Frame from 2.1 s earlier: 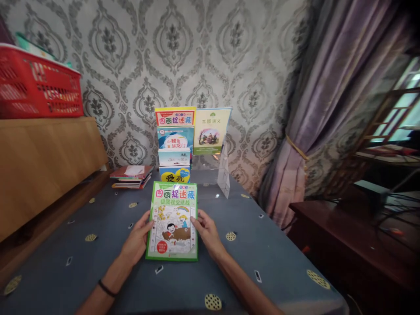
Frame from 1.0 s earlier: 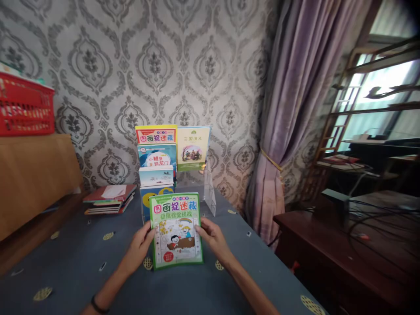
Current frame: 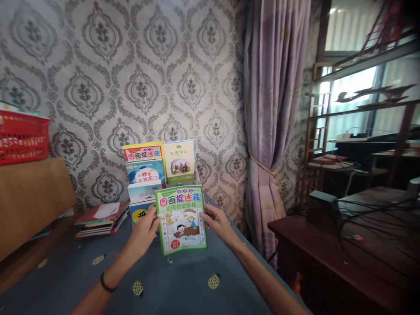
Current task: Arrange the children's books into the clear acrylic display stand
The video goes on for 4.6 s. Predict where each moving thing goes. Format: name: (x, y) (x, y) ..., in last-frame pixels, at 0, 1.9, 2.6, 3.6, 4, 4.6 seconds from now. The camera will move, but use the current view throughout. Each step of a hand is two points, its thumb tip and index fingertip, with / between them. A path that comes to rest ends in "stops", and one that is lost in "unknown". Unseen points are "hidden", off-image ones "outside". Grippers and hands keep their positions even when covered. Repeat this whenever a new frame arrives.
green children's picture book: (182, 220) (183, 165) (183, 170) (187, 176) stops
left hand: (163, 219)/(162, 218) (166, 168)/(167, 169) (166, 171)/(168, 170) (165, 167)/(170, 161) (164, 166)/(171, 161) (170, 168)/(177, 163)

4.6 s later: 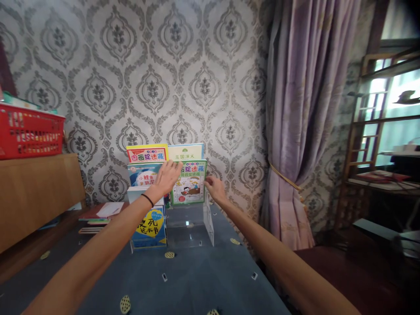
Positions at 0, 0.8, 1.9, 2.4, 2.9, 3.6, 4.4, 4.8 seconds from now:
left hand: (172, 173)/(181, 168) (175, 194)/(183, 189) (199, 199)/(199, 201) (195, 197)/(197, 198) (191, 197)/(198, 196) (185, 227)/(193, 226) (118, 221)/(117, 211) (117, 222)/(117, 215)
right hand: (205, 183)/(202, 181) (204, 184)/(203, 185) (202, 192)/(199, 194) (202, 192)/(199, 193) (202, 191)/(198, 193) (200, 201)/(200, 203) (135, 300)/outside (137, 304)/outside

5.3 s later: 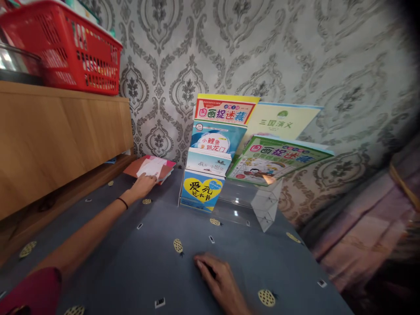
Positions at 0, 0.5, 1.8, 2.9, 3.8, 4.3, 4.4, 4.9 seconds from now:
brown and pink children's book: (150, 169) (133, 214) (175, 251) (196, 286) (191, 283) stops
left hand: (157, 182)/(156, 182) (147, 242)/(145, 238) (184, 263)/(194, 251) (206, 273)/(212, 264) (165, 261)/(175, 257) (175, 241)/(179, 239) (173, 242)/(180, 238) (170, 240)/(181, 236)

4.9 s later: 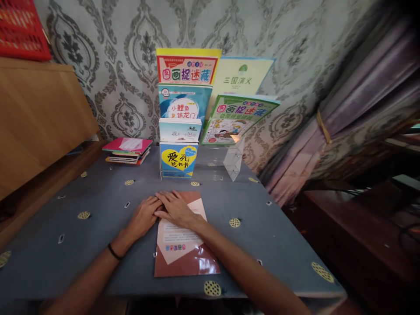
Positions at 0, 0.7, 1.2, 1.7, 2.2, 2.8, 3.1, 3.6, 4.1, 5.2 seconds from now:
left hand: (159, 208)/(169, 202) (159, 205)/(166, 202) (159, 205)/(166, 203) (179, 200)/(186, 197) (189, 206)/(193, 197) (189, 207)/(196, 203) (191, 211)/(198, 208) (199, 219)/(206, 211) (203, 226)/(210, 217) (208, 240)/(211, 228)
right hand: (153, 213)/(154, 194) (167, 212)/(167, 195) (188, 208)/(189, 194) (190, 208)/(189, 194) (201, 212)/(195, 202) (201, 214)/(195, 206) (203, 213)/(195, 205) (207, 208)/(199, 198) (207, 208)/(199, 201) (209, 206)/(203, 212)

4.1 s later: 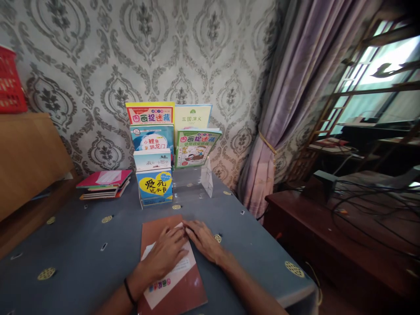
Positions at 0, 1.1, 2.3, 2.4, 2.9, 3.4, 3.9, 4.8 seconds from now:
left hand: (186, 250)/(191, 238) (192, 265)/(193, 251) (195, 284)/(196, 264) (194, 284)/(195, 265) (197, 290)/(196, 269) (198, 297)/(197, 278) (198, 306)/(197, 282) (193, 306)/(200, 293)
right hand: (187, 229)/(180, 224) (187, 227)/(184, 234) (185, 233)/(183, 242) (185, 233)/(184, 243) (188, 237)/(184, 245) (199, 265)/(189, 269) (203, 278)/(190, 273) (210, 290)/(196, 282)

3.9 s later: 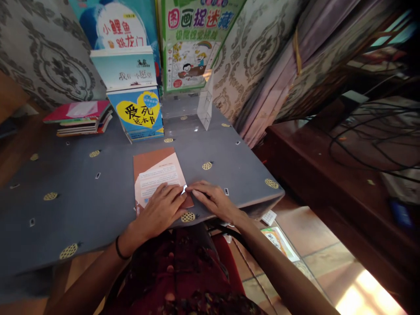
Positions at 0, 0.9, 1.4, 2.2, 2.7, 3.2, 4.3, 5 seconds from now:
left hand: (188, 209)/(188, 196) (184, 209)/(190, 202) (182, 213)/(190, 205) (175, 222)/(184, 210) (146, 229)/(153, 219) (137, 236)/(143, 229) (139, 223)/(144, 210) (180, 177)/(183, 167)
right hand: (194, 193)/(182, 190) (199, 200)/(187, 195) (199, 207)/(188, 205) (193, 214)/(179, 206) (187, 219)/(173, 211) (140, 255)/(131, 227) (194, 224)/(182, 212) (198, 219)/(183, 214)

